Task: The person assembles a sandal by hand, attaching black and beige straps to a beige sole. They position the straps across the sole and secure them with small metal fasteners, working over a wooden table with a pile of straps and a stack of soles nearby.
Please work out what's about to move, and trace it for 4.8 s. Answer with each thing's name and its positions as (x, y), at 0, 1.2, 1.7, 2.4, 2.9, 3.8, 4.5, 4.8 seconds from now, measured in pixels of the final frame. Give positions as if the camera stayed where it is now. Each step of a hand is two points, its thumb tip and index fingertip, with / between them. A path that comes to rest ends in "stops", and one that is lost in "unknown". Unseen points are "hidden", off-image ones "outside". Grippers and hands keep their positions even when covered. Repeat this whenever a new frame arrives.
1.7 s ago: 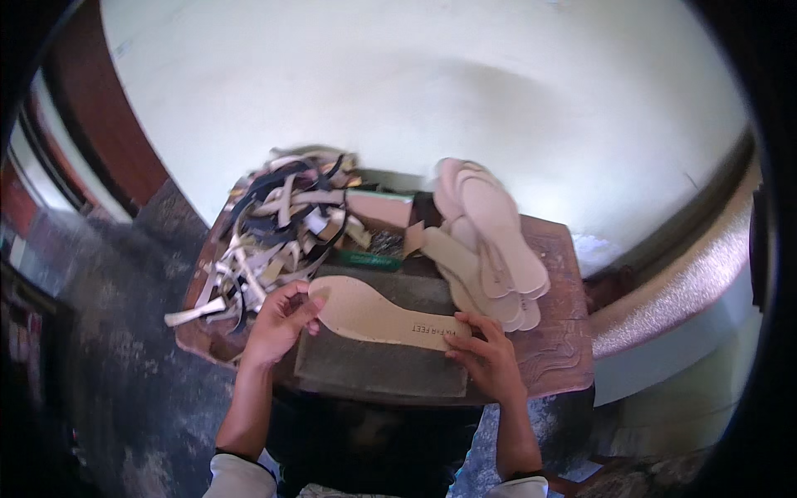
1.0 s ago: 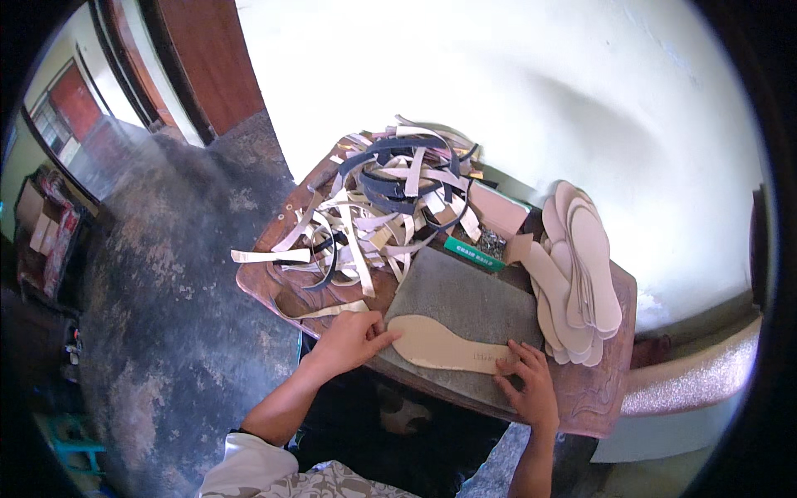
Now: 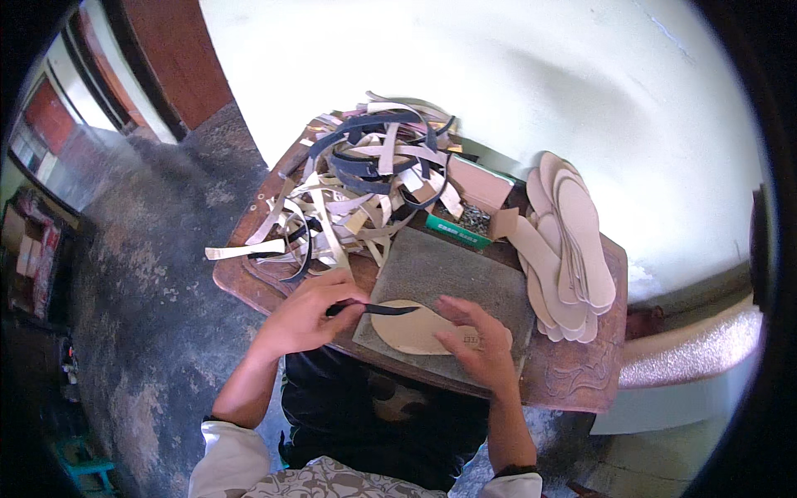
beige sandal sole: (433, 331) (433, 331) (439, 333) (446, 331) (445, 332) (448, 338) stops
black and beige strap: (371, 309) (441, 306) (506, 252) (459, 247) (449, 243) (449, 258) (431, 246) (434, 249)
left hand: (361, 311)/(364, 301) (432, 312)/(439, 305) (399, 324)/(389, 292) (418, 317)/(412, 297) (418, 319)/(412, 306) (415, 319)/(415, 310) (410, 319)/(410, 313) (408, 323)/(409, 316)
right hand: (439, 335)/(442, 314) (459, 296)/(463, 272) (466, 289)/(464, 276) (433, 297)/(429, 285) (428, 301)/(426, 294) (440, 267)/(444, 252) (494, 217)/(485, 232) (488, 212)/(486, 209)

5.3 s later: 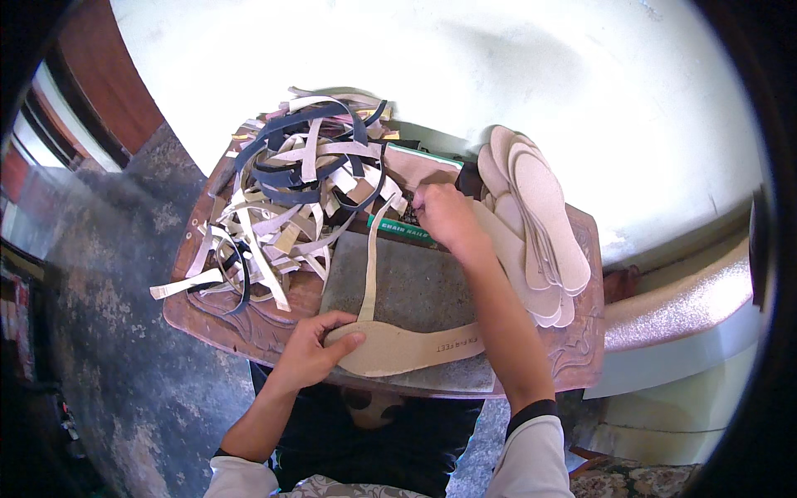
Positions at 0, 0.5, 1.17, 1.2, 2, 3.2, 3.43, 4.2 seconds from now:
beige sandal sole: (406, 349) (407, 345) (407, 346) (407, 346) (404, 345) (404, 347) (403, 346) (387, 345)
black and beige strap: (372, 253) (373, 255) (380, 257) (381, 258) (379, 256) (387, 259) (386, 258) (421, 309)
small metal fastener: hidden (426, 221) (376, 329) (376, 329) (371, 330) (374, 325) (373, 324) (367, 314)
left hand: (362, 337)/(362, 327) (364, 335)/(362, 318) (372, 333)/(371, 317) (372, 333)/(370, 317) (369, 333)/(366, 313) (370, 334)/(366, 317) (370, 334)/(365, 316) (366, 328)/(359, 309)
right hand: (423, 211)/(421, 205) (429, 243)/(428, 228) (390, 336)/(389, 325) (390, 336)/(389, 325) (382, 334)/(386, 327) (379, 326)/(389, 315) (377, 324)/(388, 315) (385, 354)/(386, 314)

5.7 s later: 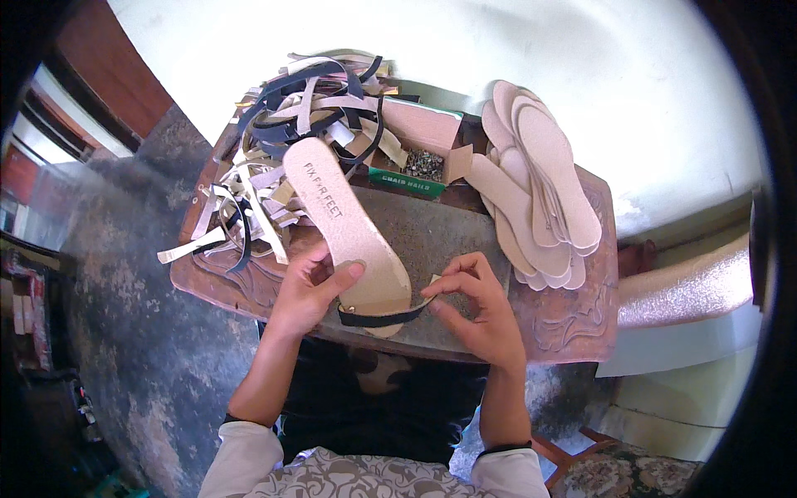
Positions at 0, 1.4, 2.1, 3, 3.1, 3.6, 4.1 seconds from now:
beige sandal sole: (351, 237) (341, 279) (334, 285) (315, 262) (313, 262) (312, 260) (323, 263)
black and beige strap: (386, 319) (417, 323) (412, 310) (399, 275) (397, 275) (397, 271) (411, 275)
small metal fastener: (351, 309) (380, 342) (384, 331) (370, 300) (370, 299) (369, 298) (382, 302)
left hand: (359, 271)/(361, 243) (378, 301)/(378, 272) (387, 296)/(391, 281) (366, 264)/(366, 252) (364, 263)/(364, 251) (363, 259)/(365, 246) (377, 262)/(380, 249)
right hand: (431, 314)/(433, 295) (420, 296)/(412, 280) (427, 289)/(417, 265) (431, 172)/(429, 168) (431, 172)/(429, 169) (434, 162)/(432, 157) (415, 272)/(414, 262)

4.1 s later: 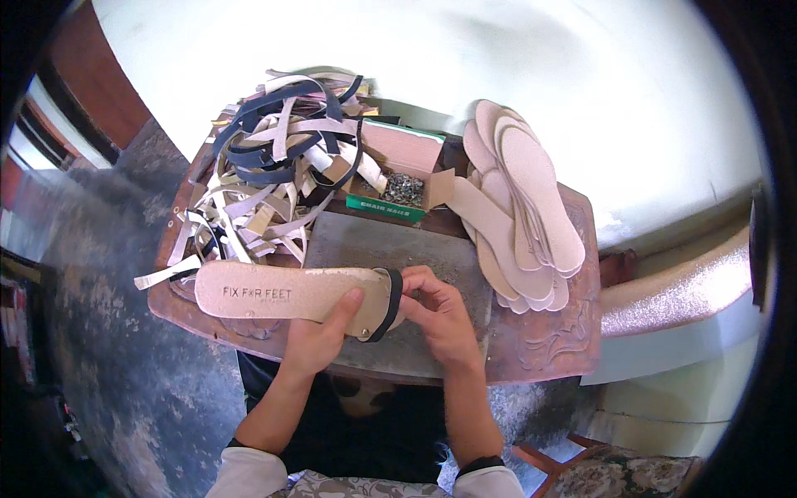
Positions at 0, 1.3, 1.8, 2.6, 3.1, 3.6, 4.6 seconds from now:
beige sandal sole: (301, 294) (308, 309) (310, 312) (308, 308) (312, 316) (313, 315) (306, 292)
black and beige strap: (392, 305) (400, 315) (392, 320) (392, 323) (395, 327) (392, 326) (394, 315)
left hand: (357, 293)/(360, 278) (367, 303)/(369, 291) (368, 306)/(366, 293) (367, 307)/(364, 294) (368, 307)/(367, 296) (366, 306)/(369, 296) (361, 295)/(361, 279)

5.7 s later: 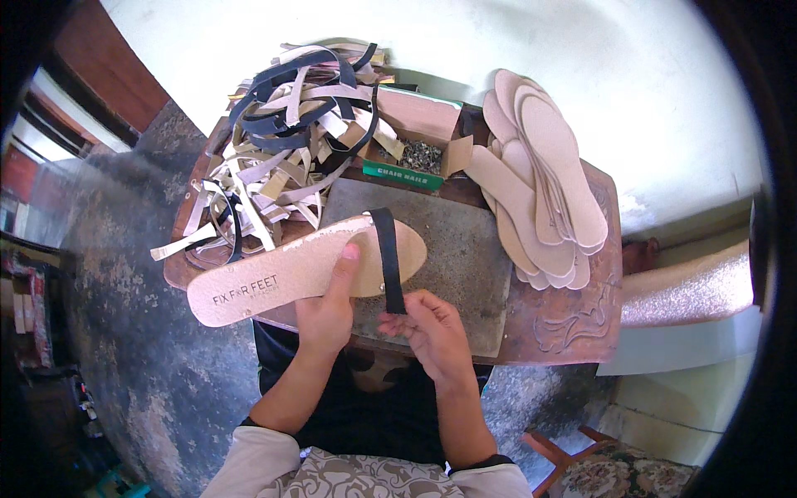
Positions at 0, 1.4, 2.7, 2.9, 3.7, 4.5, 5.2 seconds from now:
beige sandal sole: (309, 268) (362, 276) (416, 311) (417, 313) (418, 310) (417, 315) (417, 318)
black and beige strap: (390, 261) (432, 263) (395, 297) (397, 297) (399, 286) (401, 296) (402, 301)
left hand: (351, 252)/(341, 231) (358, 318)/(351, 253) (399, 260)/(410, 238) (396, 259)/(408, 237) (397, 258)/(404, 245) (402, 270)/(405, 255) (399, 268)/(404, 256)
right hand: (402, 308)/(396, 300) (429, 287)/(429, 261) (431, 271)/(430, 249) (427, 277)/(424, 253) (419, 270)/(417, 251) (412, 274)/(418, 260) (408, 272)/(414, 264)

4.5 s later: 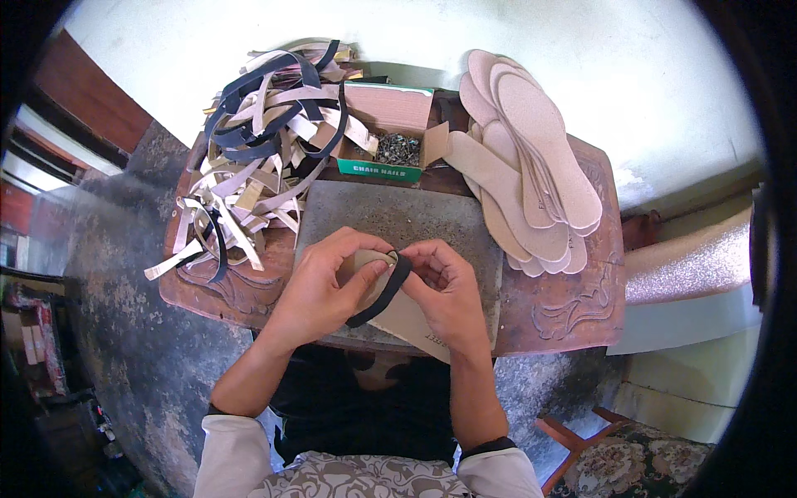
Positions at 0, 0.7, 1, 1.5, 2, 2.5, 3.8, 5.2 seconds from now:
beige sandal sole: (398, 316) (399, 320) (398, 309) (399, 298) (383, 277) (384, 283) (394, 283) (394, 283)
black and beige strap: (385, 296) (386, 301) (382, 289) (372, 281) (350, 267) (359, 278) (341, 269) (341, 269)
small metal fastener: (391, 261) (388, 261) (388, 251) (379, 239) hidden hidden hidden hidden
black and beige strap: hidden hidden hidden hidden hidden hidden (195, 198) (488, 182)
left hand: (383, 269)/(385, 253) (380, 268)/(384, 254) (375, 257)/(380, 246) (364, 249)/(372, 240) (341, 237)/(348, 228) (331, 265)/(333, 253) (217, 283)/(216, 277) (304, 253)/(308, 228)
right hand: (395, 272)/(401, 256) (391, 271)/(398, 261) (389, 263)/(395, 250) (388, 262)/(395, 242) (423, 315)/(418, 259) (427, 313)/(417, 262) (205, 211)/(202, 197) (447, 213)/(447, 196)

